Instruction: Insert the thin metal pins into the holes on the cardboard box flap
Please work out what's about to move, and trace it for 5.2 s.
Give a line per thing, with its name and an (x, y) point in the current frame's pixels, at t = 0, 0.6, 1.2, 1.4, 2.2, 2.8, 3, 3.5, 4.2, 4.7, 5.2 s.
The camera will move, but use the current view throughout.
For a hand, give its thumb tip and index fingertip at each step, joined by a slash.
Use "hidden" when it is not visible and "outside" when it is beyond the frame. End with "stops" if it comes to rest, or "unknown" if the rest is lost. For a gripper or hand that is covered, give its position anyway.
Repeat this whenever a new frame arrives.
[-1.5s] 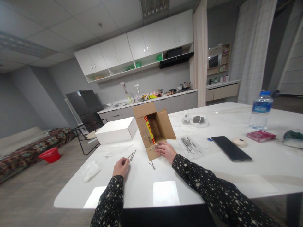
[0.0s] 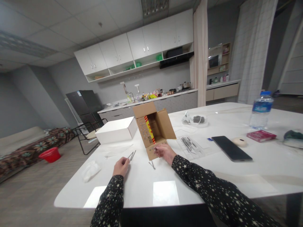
thin metal pin: (156, 149) (155, 154) (156, 162) (156, 162) (157, 165) stops
right hand: (156, 148)/(154, 149) (154, 156)/(155, 155) (155, 165)/(153, 164) (155, 166)/(153, 165) (158, 150)/(158, 143) (157, 151)/(156, 147) (156, 150)/(156, 147) (158, 148)/(157, 146) stops

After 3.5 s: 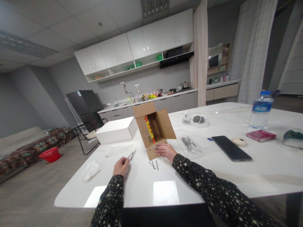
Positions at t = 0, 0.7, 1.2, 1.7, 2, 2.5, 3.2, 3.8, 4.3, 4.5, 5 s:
thin metal pin: (157, 146) (157, 145) (157, 145) (156, 147) (156, 147) (156, 149) (154, 157) (155, 163) stops
right hand: (158, 148)/(157, 146) (158, 147)/(157, 144) (158, 147)/(156, 145) (159, 147)/(156, 145) (159, 147)/(156, 145) (157, 148)/(155, 147) (156, 161)/(155, 160) (157, 167)/(156, 167) (156, 166)/(156, 166) (157, 159)/(154, 157) (160, 148)/(161, 142)

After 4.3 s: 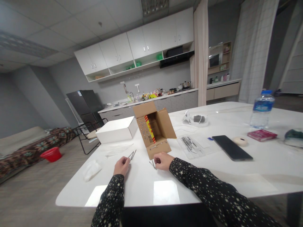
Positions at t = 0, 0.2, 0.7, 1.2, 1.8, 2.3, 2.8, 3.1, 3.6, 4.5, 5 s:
right hand: (157, 165)/(156, 165) (157, 158)/(154, 156) (160, 147)/(161, 141) (158, 149)/(158, 143) (157, 151)/(158, 141) (157, 152)/(154, 147) (156, 152)/(154, 148) (157, 151)/(157, 146) (157, 152)/(155, 147) (158, 148)/(156, 146) (159, 146)/(157, 145)

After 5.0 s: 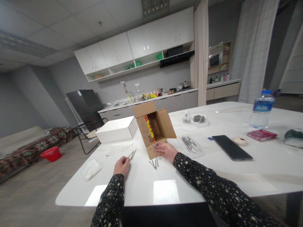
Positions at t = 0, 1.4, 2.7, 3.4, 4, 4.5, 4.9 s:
thin metal pin: (157, 145) (157, 146) (158, 169) (158, 165) (158, 164) (158, 164) hidden
right hand: (159, 146)/(157, 144) (158, 145)/(154, 144) (158, 160)/(158, 159) (159, 172)/(159, 168) (160, 169)/(159, 164) (158, 170)/(157, 163) (157, 172)/(157, 164)

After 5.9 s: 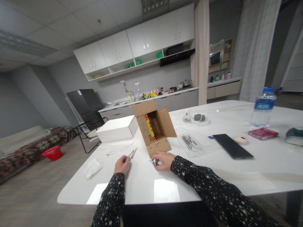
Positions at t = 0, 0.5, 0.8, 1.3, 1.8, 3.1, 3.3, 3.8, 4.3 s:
thin metal pin: (152, 163) (152, 163) (153, 164) (152, 164) (152, 164) (152, 164) (152, 164) (151, 164) (145, 173)

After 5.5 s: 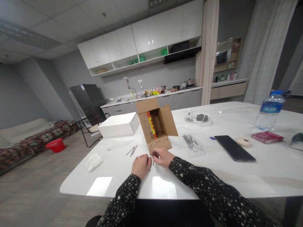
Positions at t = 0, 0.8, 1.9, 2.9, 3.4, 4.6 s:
left hand: (150, 158)/(148, 163) (156, 154)/(154, 157) (155, 154)/(154, 158) (151, 154)/(151, 158) stops
right hand: (154, 158)/(153, 158) (159, 158)/(159, 158) (159, 155)/(159, 156) (163, 145)/(163, 140) stops

